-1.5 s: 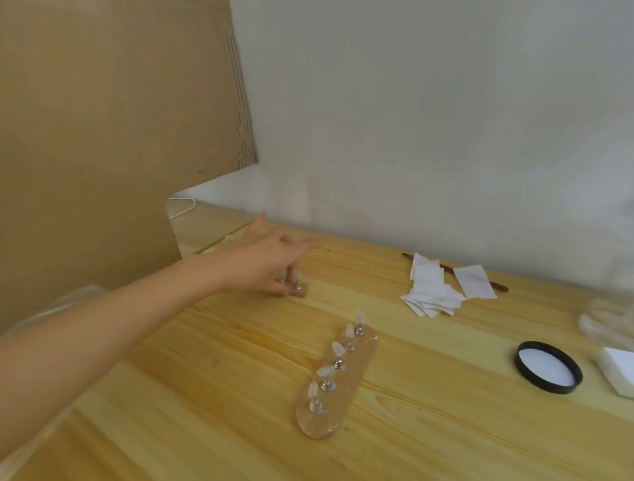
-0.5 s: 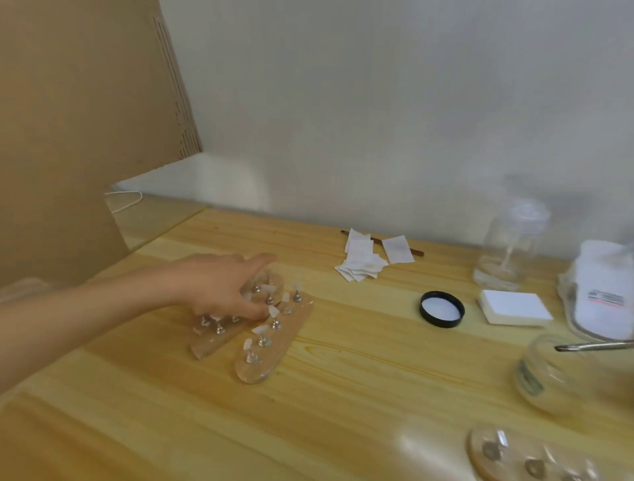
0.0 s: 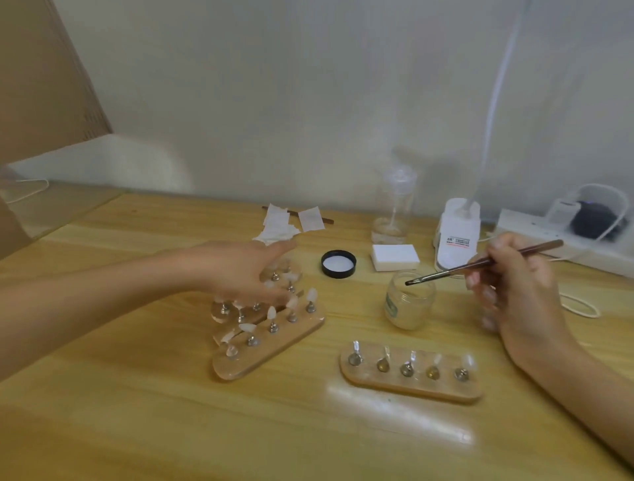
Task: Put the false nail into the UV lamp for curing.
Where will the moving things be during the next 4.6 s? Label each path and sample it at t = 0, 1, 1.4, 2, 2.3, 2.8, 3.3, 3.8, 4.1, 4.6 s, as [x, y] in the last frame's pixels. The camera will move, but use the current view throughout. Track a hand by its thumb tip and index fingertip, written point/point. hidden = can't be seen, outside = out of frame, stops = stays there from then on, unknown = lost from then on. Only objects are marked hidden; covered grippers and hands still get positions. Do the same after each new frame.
brown-handled nail brush: [484, 263] [482, 266] [481, 264] [481, 261] [481, 259] [484, 263] [500, 253] [498, 262] [489, 269] [471, 271]
wooden stand with pale false nails: [269, 337] [273, 298] stops
wooden stand with pale false nails: [250, 314] [276, 278] stops
wooden stand with pale false nails: [253, 293] [280, 263] stops
wooden stand with glossy clear nails: [411, 375] [411, 375] [411, 375] [388, 380] [393, 383] [399, 386] [432, 404] stops
false nail on metal holder: [434, 369] [434, 369] [434, 369] [434, 369] [434, 369] [417, 379] [325, 326] [374, 302] [403, 264] [396, 270]
left hand: [297, 296]/[301, 238] [254, 332]/[260, 210] [412, 417]/[422, 282] [399, 403]/[405, 293] [411, 381]/[423, 291] [421, 371]/[454, 315] [356, 351]/[341, 243] [403, 316]/[386, 225] [413, 269]/[397, 209] [396, 272]/[387, 218]
right hand: [491, 234]/[489, 259] [492, 238]/[492, 263] [488, 240]/[491, 262] [488, 237]/[492, 257] [486, 236]/[490, 256] [492, 237]/[490, 259] [512, 233]/[500, 248] [508, 236]/[505, 257] [487, 241]/[482, 268] [459, 251]/[450, 275]

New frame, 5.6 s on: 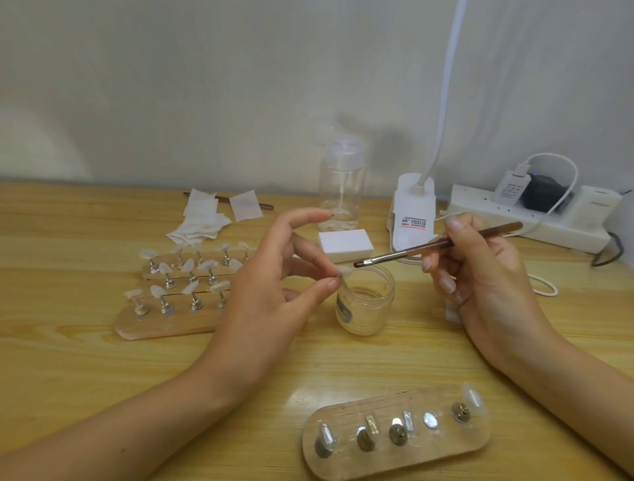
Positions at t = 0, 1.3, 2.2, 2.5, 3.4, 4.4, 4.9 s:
left hand: [343, 279]/[334, 213] [338, 283]/[340, 220] [340, 282]/[342, 236] [340, 281]/[339, 242] stops

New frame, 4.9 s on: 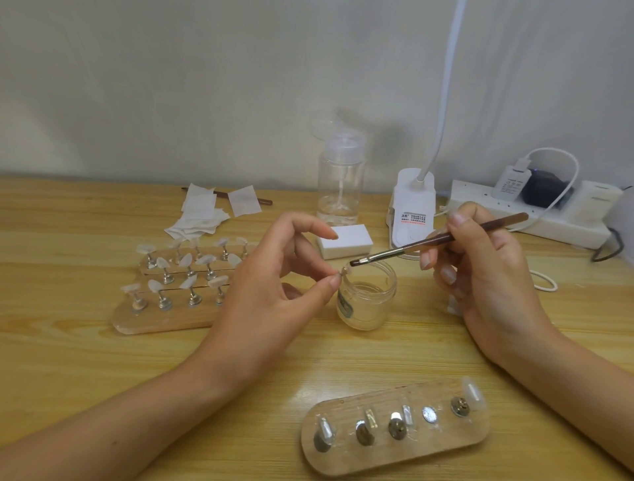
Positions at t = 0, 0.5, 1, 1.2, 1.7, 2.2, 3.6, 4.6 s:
left hand: [342, 278]/[339, 236] [343, 278]/[343, 238] [343, 276]/[343, 239] [342, 277]/[344, 236] [342, 275]/[345, 230] stops
right hand: [448, 204]/[454, 238] [445, 208]/[445, 239] [441, 211]/[438, 239] [449, 208]/[448, 238] [446, 210]/[446, 239] [444, 209]/[445, 238] [443, 212]/[450, 244] [452, 208]/[452, 240]

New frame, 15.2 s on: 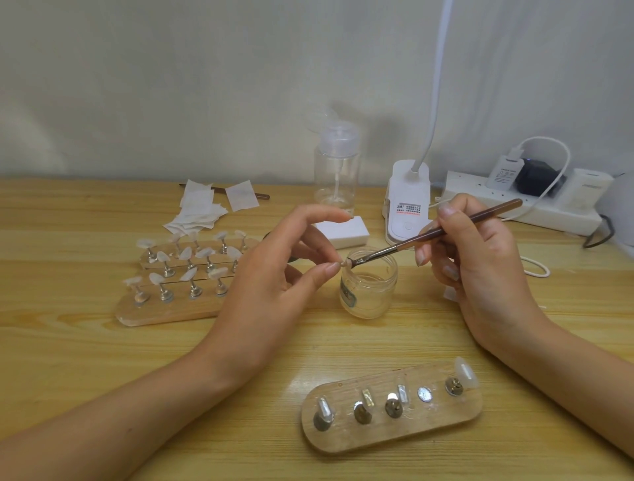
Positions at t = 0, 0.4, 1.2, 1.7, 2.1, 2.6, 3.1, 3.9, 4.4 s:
brown-handled nail brush: [437, 233] [441, 231] [448, 229] [446, 227] [445, 229] [443, 230] [448, 226] stops
wooden stand with glossy clear nails: [392, 407] [392, 407] [392, 407] [392, 407] [392, 407] [392, 407] [388, 407] [376, 403] [376, 403]
false nail on metal holder: [345, 263] [345, 265] [363, 272] [463, 377] [457, 399] [428, 377] [412, 389] stops
false nail on metal holder: [323, 416] [323, 416] [323, 416] [323, 416] [323, 416] [323, 416] [323, 416] [301, 348] [349, 272]
left hand: [340, 262]/[352, 216] [339, 268]/[342, 211] [385, 277]/[357, 169] [474, 385]/[493, 257] [461, 387]/[528, 306] [443, 367]/[501, 278] [355, 450]/[376, 307] [329, 330]/[327, 201] [349, 271]/[341, 191]
right hand: [440, 204]/[446, 231] [447, 201]/[449, 229] [456, 201]/[457, 226] [452, 201]/[456, 226] [451, 204]/[457, 229] [451, 202]/[455, 228] [456, 200]/[459, 220] [462, 197]/[457, 218] [458, 197]/[453, 222]

